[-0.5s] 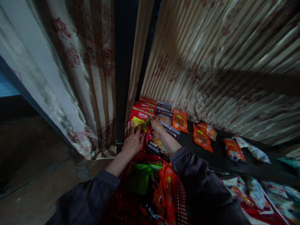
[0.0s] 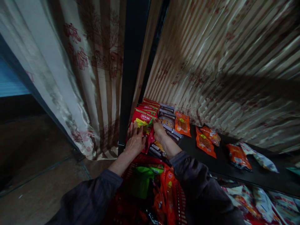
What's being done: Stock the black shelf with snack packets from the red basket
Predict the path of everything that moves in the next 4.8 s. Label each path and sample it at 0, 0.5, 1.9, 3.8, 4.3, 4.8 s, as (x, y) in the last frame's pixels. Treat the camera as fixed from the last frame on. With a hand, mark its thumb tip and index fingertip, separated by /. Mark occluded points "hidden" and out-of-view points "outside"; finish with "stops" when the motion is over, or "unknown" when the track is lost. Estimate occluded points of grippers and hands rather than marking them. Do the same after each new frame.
left hand: (144, 137)/(142, 126) (142, 134)/(139, 125) (140, 129)/(135, 122) (139, 111)/(136, 111) (139, 114)/(136, 112) (137, 112)/(136, 111)

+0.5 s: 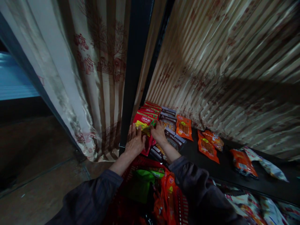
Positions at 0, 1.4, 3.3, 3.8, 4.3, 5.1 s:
red snack packet with green onion picture: (143, 129) (146, 133) stops
left hand: (144, 136)/(141, 127) (141, 132)/(136, 124) (141, 114)/(138, 114) (141, 116)/(138, 115) (139, 115)/(138, 113) (140, 114)/(139, 112)

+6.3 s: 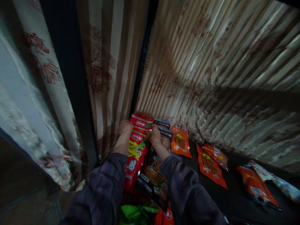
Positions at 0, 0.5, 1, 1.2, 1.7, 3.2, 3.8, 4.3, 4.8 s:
dark snack packet with checkered edge: (155, 176) (155, 176) (155, 176) (155, 176) (162, 177) (159, 166) (157, 164) stops
left hand: (131, 123)/(130, 123) (130, 123)/(129, 123) (130, 121)/(130, 120) (135, 125)/(136, 123) (157, 189)/(155, 168) (168, 159)/(161, 147) (165, 158)/(160, 147) (165, 159)/(160, 147) (167, 165)/(163, 152)
right hand: (149, 131)/(150, 127) (147, 130)/(149, 127) (152, 129)/(153, 122) (164, 133)/(163, 128) (175, 156)/(177, 150) (168, 144)/(169, 140) (167, 144)/(169, 139) (168, 144)/(169, 140) (175, 156)/(175, 149)

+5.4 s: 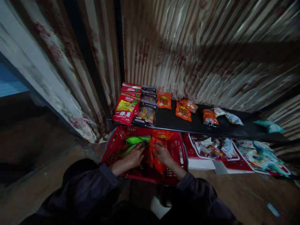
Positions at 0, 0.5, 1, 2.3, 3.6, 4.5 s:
orange spicy strip packet: (157, 155) (157, 155) (157, 155) (156, 151) (152, 151) (152, 151)
left hand: (143, 154)/(146, 148) (145, 157)/(144, 146) (142, 159)/(144, 146) (147, 150)/(148, 151) (150, 140)/(148, 142) (149, 138)/(146, 140)
right hand: (154, 150)/(151, 147) (150, 158)/(148, 151) (148, 160)/(147, 148) unknown

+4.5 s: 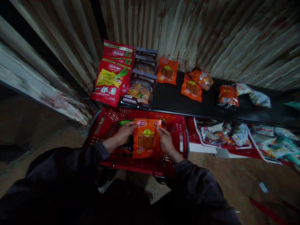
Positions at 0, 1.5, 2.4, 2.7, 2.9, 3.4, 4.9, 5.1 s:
orange spicy strip packet: (146, 138) (147, 131) (149, 130) (150, 131) (151, 133) (149, 134) stops
left hand: (141, 125)/(139, 126) (143, 132)/(142, 130) (141, 139)/(145, 128) (143, 139)/(146, 128) (143, 141)/(146, 129) (144, 139)/(144, 126) (143, 131)/(148, 130) (143, 133)/(148, 133)
right hand: (156, 128)/(155, 129) (154, 138)/(154, 132) (157, 144)/(156, 132) (157, 141)/(157, 131) (158, 138)/(158, 130) (155, 139)/(155, 133) (162, 129)/(162, 129) (163, 128)/(163, 128)

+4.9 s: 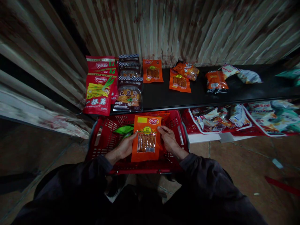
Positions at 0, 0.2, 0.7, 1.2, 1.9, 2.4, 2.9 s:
orange spicy strip packet: (147, 138) (148, 137) (144, 134) (144, 135) (148, 136) (167, 123) (177, 122)
left hand: (139, 133)/(145, 131) (141, 136)/(145, 134) (138, 133)/(142, 130) (141, 144)/(144, 132) (155, 150)/(152, 135) unknown
right hand: (157, 127)/(158, 128) (158, 126)/(159, 127) (154, 140)/(155, 139) (154, 141)/(155, 140) (153, 143)/(149, 131) (168, 139)/(159, 125) (192, 127)/(178, 123)

